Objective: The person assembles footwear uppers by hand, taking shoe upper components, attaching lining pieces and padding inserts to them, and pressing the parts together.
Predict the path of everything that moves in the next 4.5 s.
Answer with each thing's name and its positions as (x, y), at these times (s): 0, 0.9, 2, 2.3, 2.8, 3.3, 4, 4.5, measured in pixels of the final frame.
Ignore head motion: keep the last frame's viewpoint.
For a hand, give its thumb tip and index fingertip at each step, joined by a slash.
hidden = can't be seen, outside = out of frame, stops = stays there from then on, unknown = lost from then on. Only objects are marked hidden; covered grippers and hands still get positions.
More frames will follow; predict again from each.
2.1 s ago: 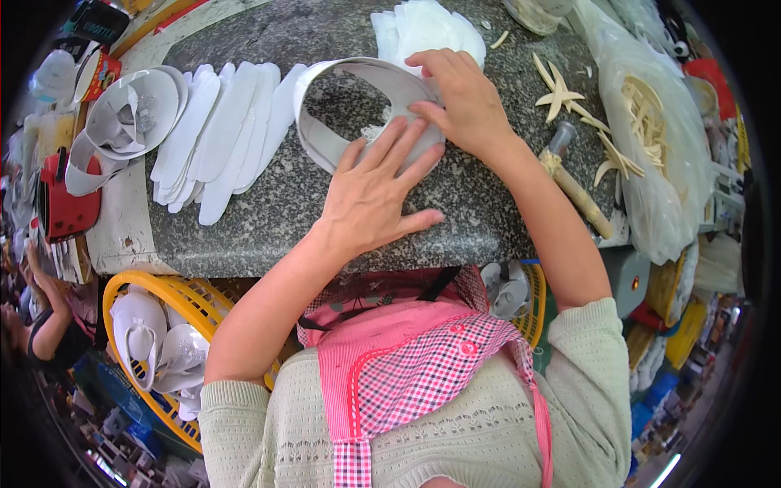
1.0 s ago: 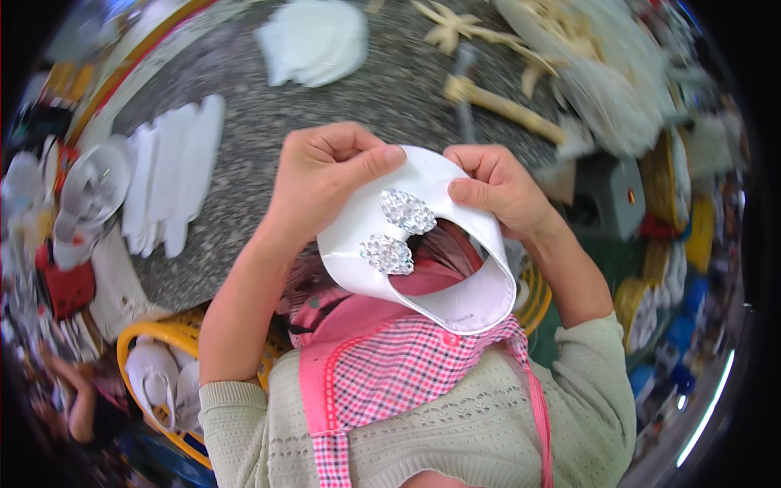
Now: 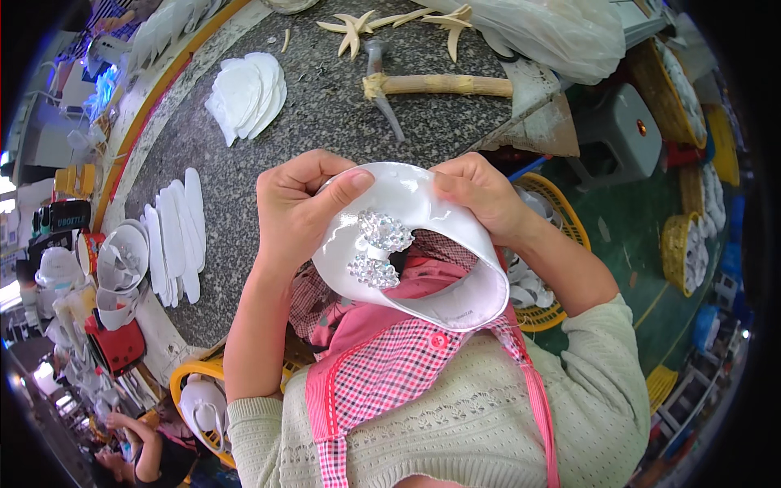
white shoe upper with rhinestone bow: (410, 242) (268, 167) (263, 165) (262, 165) (261, 167) (271, 168) (302, 230) (543, 242)
left hand: (365, 175)/(360, 177) (302, 217)/(299, 201) (297, 198)/(291, 189) (292, 193)/(285, 192) (285, 198)/(280, 196) (290, 242)/(291, 212) (279, 213)/(282, 210) (296, 203)/(302, 193)
right hand: (426, 181)/(406, 197) (332, 194)/(310, 183) (337, 200)/(307, 186) (332, 205)/(311, 187) (325, 202)/(317, 191) (327, 186)/(309, 183) (291, 199)/(306, 199) (546, 259)/(552, 233)

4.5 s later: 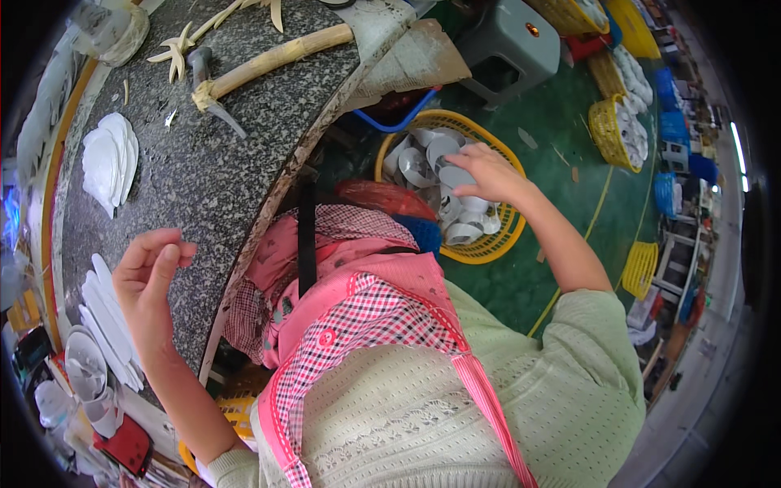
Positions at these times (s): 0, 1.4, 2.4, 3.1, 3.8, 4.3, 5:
bunch of nested white shoe uppers: (90, 376) (87, 379) hidden (19, 238) hidden (32, 253) (32, 253)
white shoe upper with rhinestone bow: hidden hidden hidden hidden (42, 360) (35, 366) (57, 340)
left hand: (167, 244)/(171, 231) (96, 422)/(96, 442) (112, 343)/(106, 352) (24, 258)/(31, 253) (53, 371)/(33, 363) unknown
right hand: (465, 186)/(460, 158) (81, 363)/(79, 360) unknown

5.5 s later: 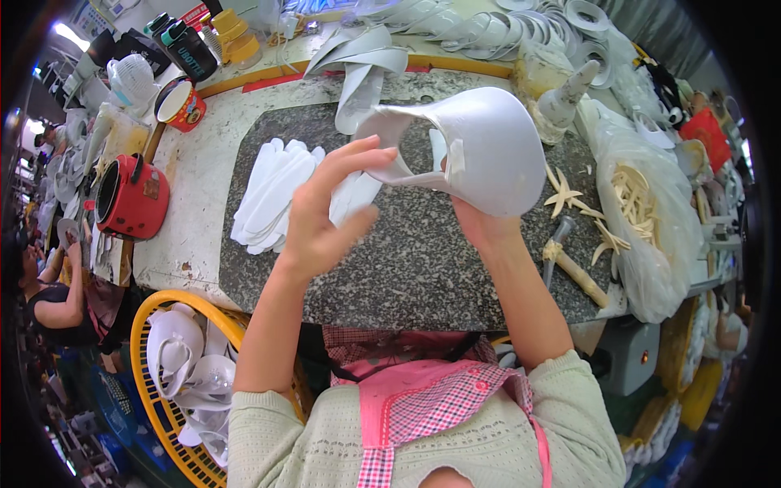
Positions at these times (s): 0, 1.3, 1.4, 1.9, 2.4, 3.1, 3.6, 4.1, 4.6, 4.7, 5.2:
white shoe upper with rhinestone bow: (458, 149) (428, 222) (431, 209) (418, 241) (424, 226) (414, 246) (414, 246) (414, 246) (406, 244) (406, 243) (433, 254)
translucent white half-moon toe insert: hidden hidden hidden (474, 158) (471, 150) (471, 218) (412, 287) (413, 285) (409, 284) (410, 282) (447, 299)
left hand: (369, 204)/(362, 129) (406, 271)/(410, 251) (403, 265)/(399, 249) (397, 277)/(416, 251) (424, 274)/(439, 247) (447, 209)/(443, 195) (382, 284)/(378, 275) (383, 278)/(377, 271) (384, 281)/(377, 256) (380, 278)/(378, 244) (409, 295)/(413, 281)
right hand: (464, 162)/(453, 141) (455, 262)/(451, 240) (451, 265)/(446, 251) (459, 180)/(464, 159) (455, 180)/(459, 175) (521, 182)/(509, 191) (437, 279)/(449, 274) (437, 282)/(449, 273) (434, 281)/(448, 273) (430, 279)/(447, 270) (461, 288)/(454, 243)

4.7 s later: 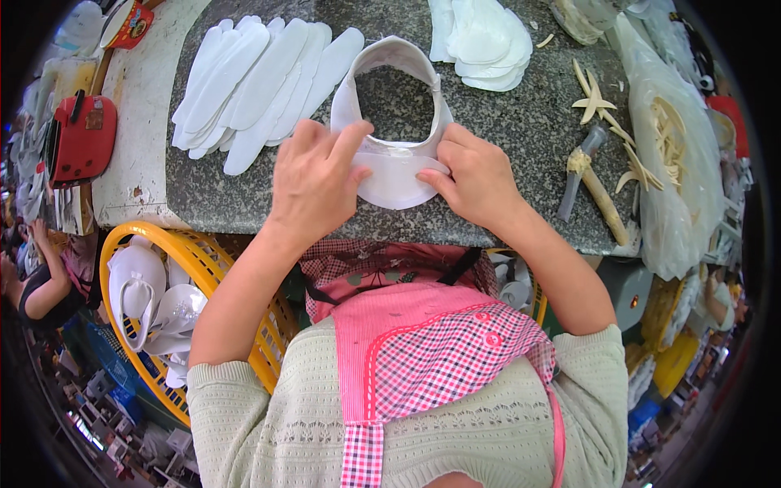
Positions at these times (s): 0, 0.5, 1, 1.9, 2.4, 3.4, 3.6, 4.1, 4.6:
white shoe upper with rhinestone bow: (393, 121) (440, 132) (436, 285) (461, 85) (481, 97) (465, 104) (446, 110) (467, 121) (473, 140)
translucent white half-moon toe insert: (398, 178) (451, 205) hidden hidden hidden hidden hidden hidden hidden
left hand: (359, 173)/(355, 128) (396, 196)/(402, 177) (280, 244)/(438, 254) (425, 153)/(424, 98) (335, 27)/(349, 43) (433, 151)/(425, 137) (414, 126)/(409, 120) (454, 206)/(473, 177) (460, 155)/(484, 129)
right hand: (425, 176)/(448, 165) (474, 191)/(464, 127) (493, 217)/(443, 185) (475, 134)/(451, 118) (563, 127)/(524, 93) (424, 207)/(423, 185) (424, 207)/(428, 190) (444, 232)/(436, 156) (498, 163)/(478, 151)

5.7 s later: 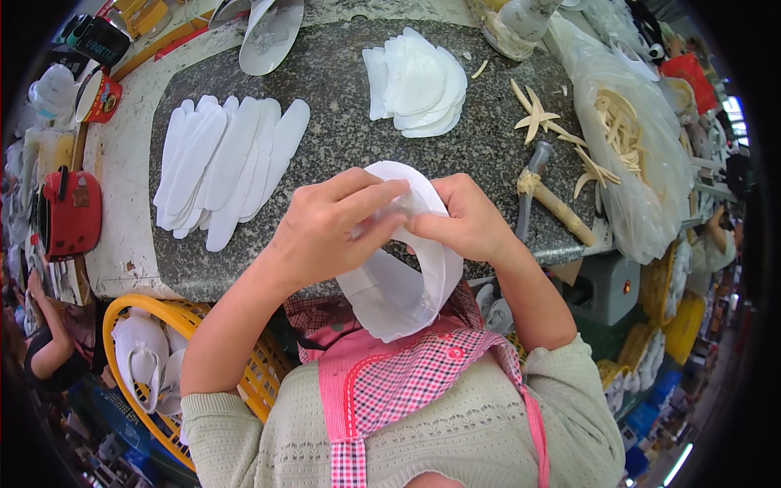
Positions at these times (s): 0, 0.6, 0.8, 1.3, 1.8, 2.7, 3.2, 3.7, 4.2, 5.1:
white shoe upper with rhinestone bow: (400, 250) (397, 255) (392, 252) (396, 253) (395, 258) (397, 258) (394, 248) (393, 246) (388, 247) (384, 238)
left hand: (391, 214)/(400, 195) (388, 221)/(397, 211) (381, 203)/(380, 197) (383, 216)/(389, 195) (379, 221)/(386, 207) (386, 219)/(392, 210) (374, 199)/(374, 191) (369, 208)/(376, 195) (371, 207)/(369, 200) (351, 185)/(348, 177)

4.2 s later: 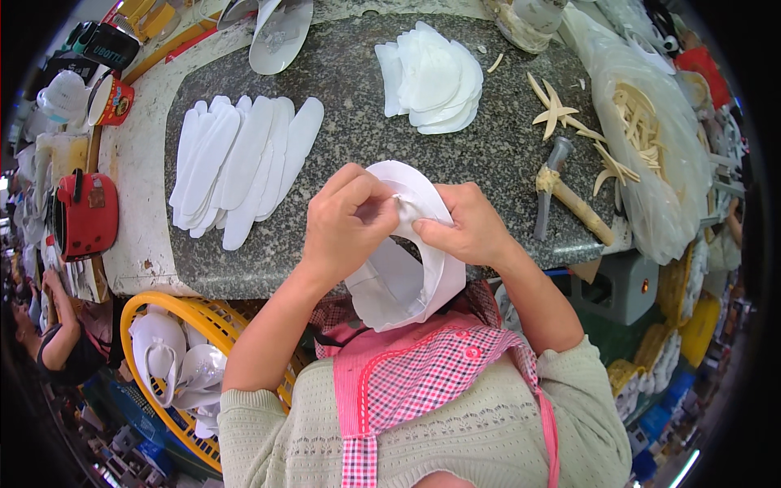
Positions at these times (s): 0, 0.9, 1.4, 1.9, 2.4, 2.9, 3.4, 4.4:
white shoe upper with rhinestone bow: (405, 245) (401, 236) (397, 240) (396, 243) (423, 162) (372, 157) (393, 186) (361, 212)
left hand: (389, 204)/(386, 197) (367, 182)/(364, 174) (376, 186)/(374, 179) (376, 173)/(375, 166) (238, 248)/(253, 264) (342, 349)/(325, 346) (302, 317)/(298, 319) (289, 283)/(362, 293)
right hand: (419, 226)/(411, 211) (425, 223)/(416, 208) (417, 225)/(410, 206) (410, 224)/(405, 206) (462, 152)/(456, 132) (416, 138)/(419, 121) (459, 194)/(469, 205) (364, 301)/(348, 292)

